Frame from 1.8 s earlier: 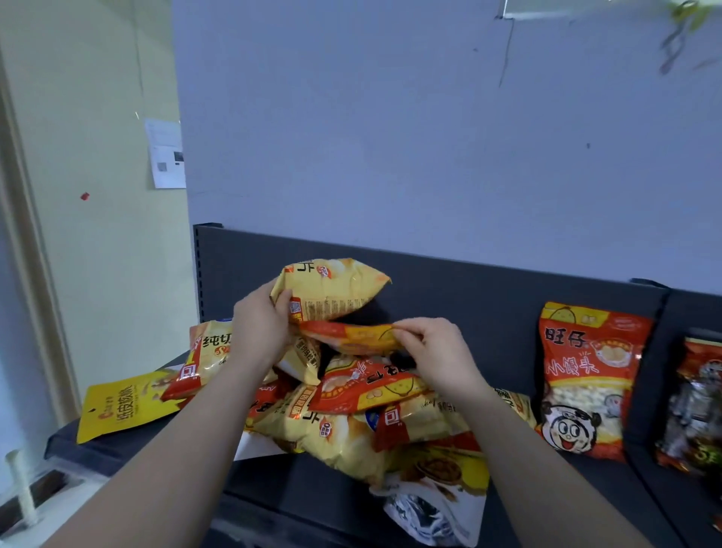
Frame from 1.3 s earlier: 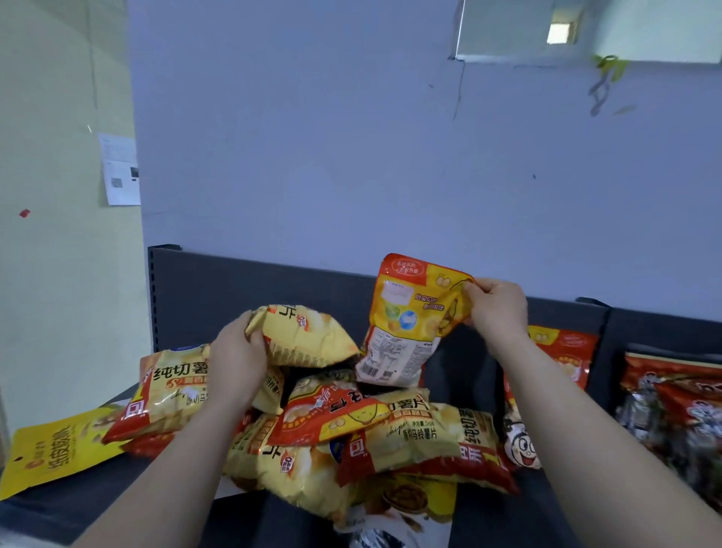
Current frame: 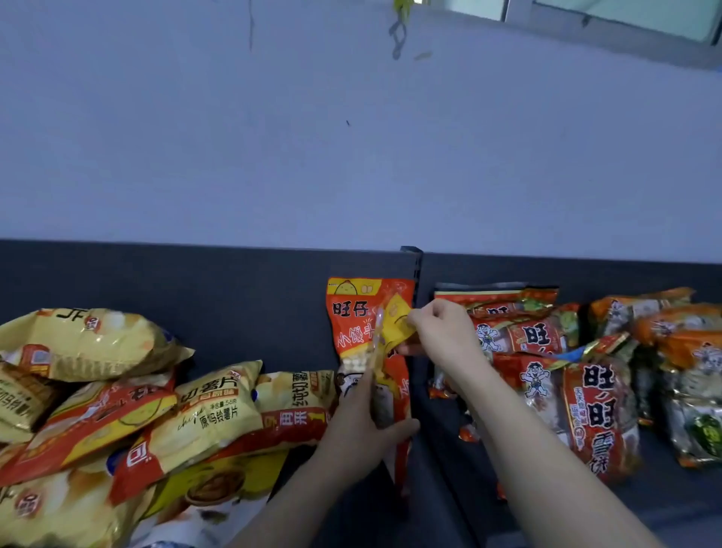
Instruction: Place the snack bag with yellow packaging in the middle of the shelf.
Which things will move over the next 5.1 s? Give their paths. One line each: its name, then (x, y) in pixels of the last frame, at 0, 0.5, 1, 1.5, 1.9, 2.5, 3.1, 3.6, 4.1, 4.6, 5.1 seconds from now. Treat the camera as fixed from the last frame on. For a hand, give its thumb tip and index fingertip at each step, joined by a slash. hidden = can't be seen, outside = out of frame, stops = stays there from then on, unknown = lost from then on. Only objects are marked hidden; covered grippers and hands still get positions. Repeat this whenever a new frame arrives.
red and yellow mini bun snack bag: (391, 379) (385, 395) (385, 356) (395, 357) (381, 293) stops
red and yellow mini bun snack bag: (90, 427) (90, 427) (90, 427) (90, 427) (90, 427) (90, 380) (123, 288) (277, 281) (387, 348) (394, 371) (394, 371)
left hand: (420, 418)/(381, 359) (382, 416)/(379, 397) (384, 408)/(364, 356) (380, 384)/(352, 344) (224, 391)/(195, 355) (22, 385)/(17, 377) (104, 339)/(43, 281) (302, 354)/(246, 287) (397, 380)/(377, 356) (401, 422)/(362, 363) (389, 442)/(353, 384)
right hand: (405, 315)/(414, 327) (407, 406)/(401, 393) (399, 404)/(404, 369) (401, 387)/(422, 340) (269, 388)/(268, 353) (143, 336)/(130, 336) (188, 222)/(175, 235) (294, 212)/(306, 225) (406, 366)/(396, 350) (400, 419)/(405, 382) (403, 450)/(414, 409)

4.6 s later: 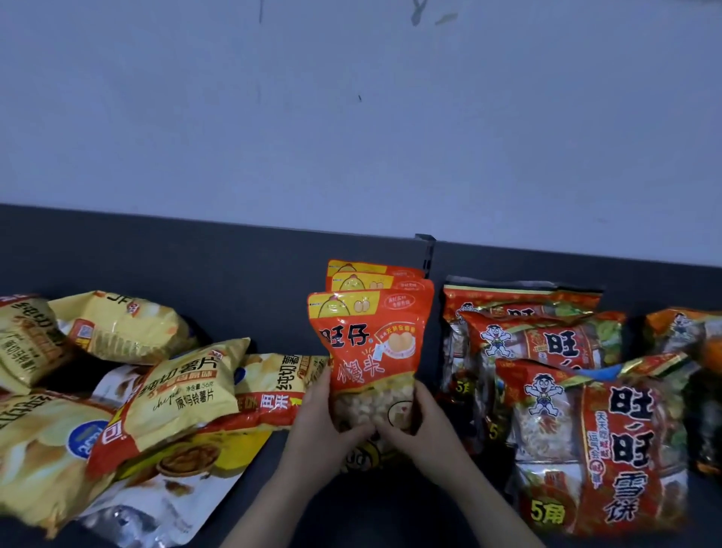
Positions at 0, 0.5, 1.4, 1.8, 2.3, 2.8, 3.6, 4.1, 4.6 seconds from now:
red and yellow mini bun snack bag: (370, 367) (374, 368) (309, 362) stops
left hand: (375, 424)/(342, 356) (363, 444)/(332, 377) outside outside outside outside outside outside outside
right hand: (371, 421)/(388, 381) (380, 455)/(399, 412) (97, 401)/(123, 359) outside outside outside outside outside outside

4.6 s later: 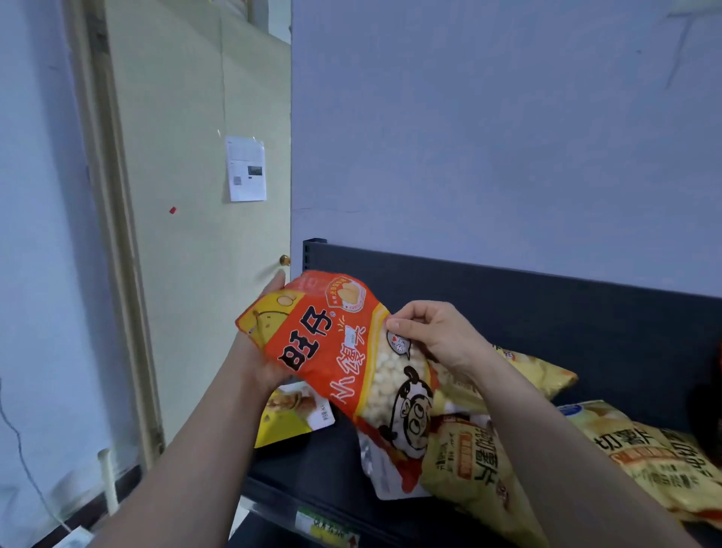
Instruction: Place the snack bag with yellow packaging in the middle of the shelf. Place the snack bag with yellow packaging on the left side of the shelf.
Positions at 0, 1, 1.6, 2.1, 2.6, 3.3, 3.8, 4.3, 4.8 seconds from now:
red and yellow mini bun snack bag with cow cartoon: (350, 362) outside outside outside outside stops
yellow walnut pouch: (291, 412) (291, 412) (291, 412) (291, 412) (291, 412) (287, 410) (247, 415) (264, 404) (264, 404)
pale yellow potato chip bag: (394, 388) (394, 388) (394, 388) (394, 388) (394, 388) (347, 361) (342, 363) (478, 289) (553, 361)
left hand: (262, 308)/(300, 308) outside outside outside (694, 479)/(650, 433) (271, 401)/(242, 384) (309, 383)/(295, 375) (376, 340)/(363, 331) (452, 372)/(443, 365)
right hand: (385, 325)/(387, 330) outside outside outside outside (336, 384)/(364, 338) (361, 345)/(366, 338) (510, 290)/(515, 291) (570, 393)/(599, 368)

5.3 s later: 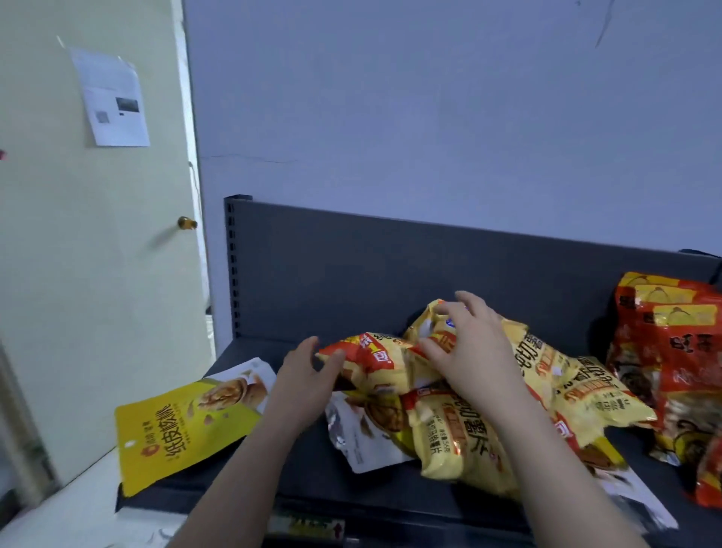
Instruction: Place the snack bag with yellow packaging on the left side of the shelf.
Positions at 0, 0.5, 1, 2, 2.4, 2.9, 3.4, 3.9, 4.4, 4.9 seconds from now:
yellow walnut pouch: (190, 424) (171, 425) (203, 364) (275, 310) (275, 315) stops
yellow walnut pouch: (370, 429) (370, 429) (370, 429) (370, 429) (370, 429) (370, 429) (370, 429) (370, 429) (357, 436) (294, 422)
pale yellow potato chip bag: (375, 362) (366, 356) (366, 356) (366, 356) (366, 356) (355, 361) (384, 352) (373, 363) (367, 364) (353, 360)
left hand: (342, 347)/(318, 334) (143, 432)/(112, 434) (146, 358)/(142, 299) (265, 355)/(243, 311) (274, 338)/(226, 307) (360, 337)/(340, 354) (366, 339)/(348, 320) (319, 354)/(326, 373) (355, 407)/(325, 414) (258, 396)/(241, 387)
right hand: (419, 338)/(433, 307) (235, 395)/(242, 375) (235, 382)/(247, 328) (289, 339)/(304, 317) (317, 312)/(336, 280) (392, 346)/(395, 326) (436, 344)/(434, 326) (390, 368)/(385, 334) (371, 407)/(373, 364) (363, 390)/(372, 369)

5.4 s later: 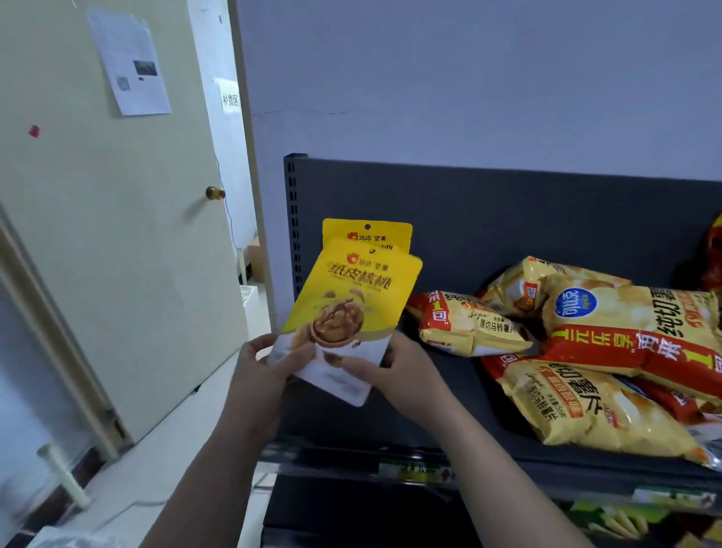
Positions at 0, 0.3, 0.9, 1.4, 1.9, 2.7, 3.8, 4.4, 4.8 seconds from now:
yellow walnut pouch: (344, 316) (351, 285) (367, 291) (355, 287) (354, 240) stops
yellow walnut pouch: outside outside outside outside outside outside outside outside (687, 319)
pale yellow potato chip bag: (632, 333) (632, 333) (632, 333) (632, 333) (632, 333) (594, 319) (600, 325) stops
left hand: (313, 347)/(288, 340) (343, 339)/(318, 319) (349, 335)/(330, 319) (340, 327)/(313, 306) (504, 319)/(485, 299) (658, 337)/(622, 273) outside outside outside/(666, 326)
right hand: (343, 359)/(346, 339) (368, 319)/(376, 299) (377, 335)/(399, 308) (384, 330)/(384, 315) (603, 292)/(604, 277) outside outside outside outside

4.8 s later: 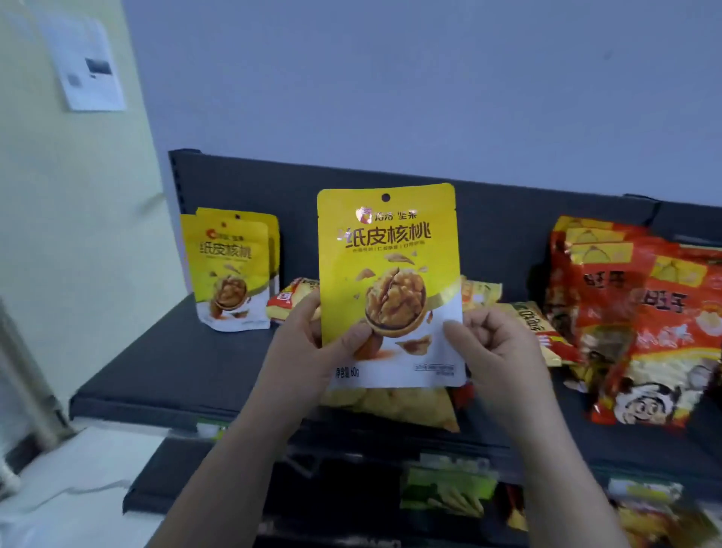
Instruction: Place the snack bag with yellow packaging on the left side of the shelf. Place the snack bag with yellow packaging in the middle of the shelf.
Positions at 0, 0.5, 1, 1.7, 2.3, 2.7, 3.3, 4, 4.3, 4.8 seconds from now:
yellow walnut pouch: (390, 287) (183, 293) (199, 297) (178, 298) stops
pale yellow potato chip bag: (392, 304) (392, 304) (392, 304) (392, 304) (402, 308) (432, 324) (478, 305) (480, 240) (481, 268) (493, 272)
pale yellow potato chip bag: (293, 301) (293, 301) (293, 301) (293, 301) (293, 301) (293, 301) (293, 301) (293, 301) (293, 301) (308, 306)
left hand: (370, 329)/(359, 291) (153, 343)/(138, 292) (167, 343)/(139, 285) (280, 304)/(270, 274) (392, 295)/(348, 269) (431, 313)/(384, 268) (451, 280)/(399, 277) (464, 248)/(443, 207) (435, 257)/(415, 228) (306, 272)/(275, 269)
right hand: (446, 323)/(461, 347) (187, 337)/(202, 326) (194, 341)/(207, 327) (360, 270)/(382, 259) (460, 284)/(479, 311) (452, 291)/(479, 274) (495, 287)/(526, 292) (492, 257)/(519, 239) (488, 276)/(515, 250) (340, 267)/(344, 241)

